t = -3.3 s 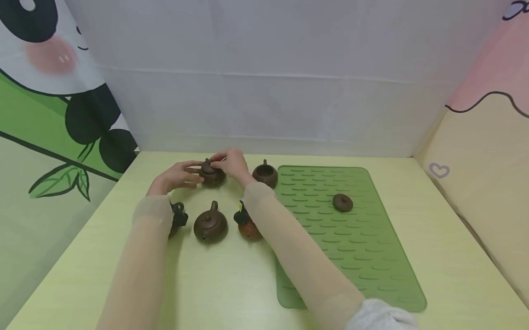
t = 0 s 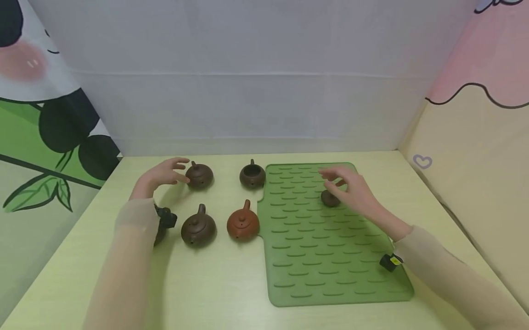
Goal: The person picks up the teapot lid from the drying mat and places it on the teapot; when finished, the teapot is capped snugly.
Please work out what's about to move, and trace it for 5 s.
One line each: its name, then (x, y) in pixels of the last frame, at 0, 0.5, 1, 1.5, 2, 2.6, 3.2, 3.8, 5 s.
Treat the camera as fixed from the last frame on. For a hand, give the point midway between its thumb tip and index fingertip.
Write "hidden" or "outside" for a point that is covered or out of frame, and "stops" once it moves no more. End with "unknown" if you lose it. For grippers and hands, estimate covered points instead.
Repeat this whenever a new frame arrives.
round dark brown teapot lid: (331, 198) (331, 198) (331, 198) (330, 198) (330, 197) (312, 181) (276, 158) (259, 155) (252, 169)
left hand: (183, 168) (216, 148) (240, 159) (242, 167) (240, 172) stops
right hand: (314, 176) (322, 185) (322, 190) (323, 195) (324, 193) (307, 177) (270, 156) (254, 151) (244, 166)

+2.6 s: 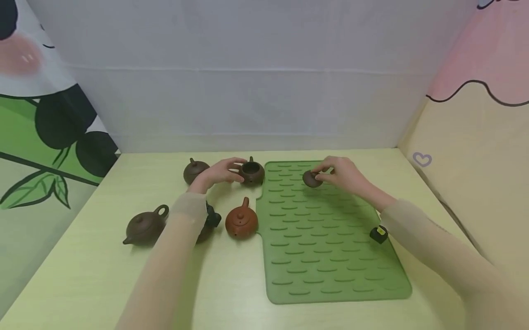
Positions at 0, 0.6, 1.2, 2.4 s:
round dark brown teapot lid: (312, 179) (275, 156) (258, 152) (251, 167)
right hand: (306, 175) (269, 154) (253, 149) (243, 164)

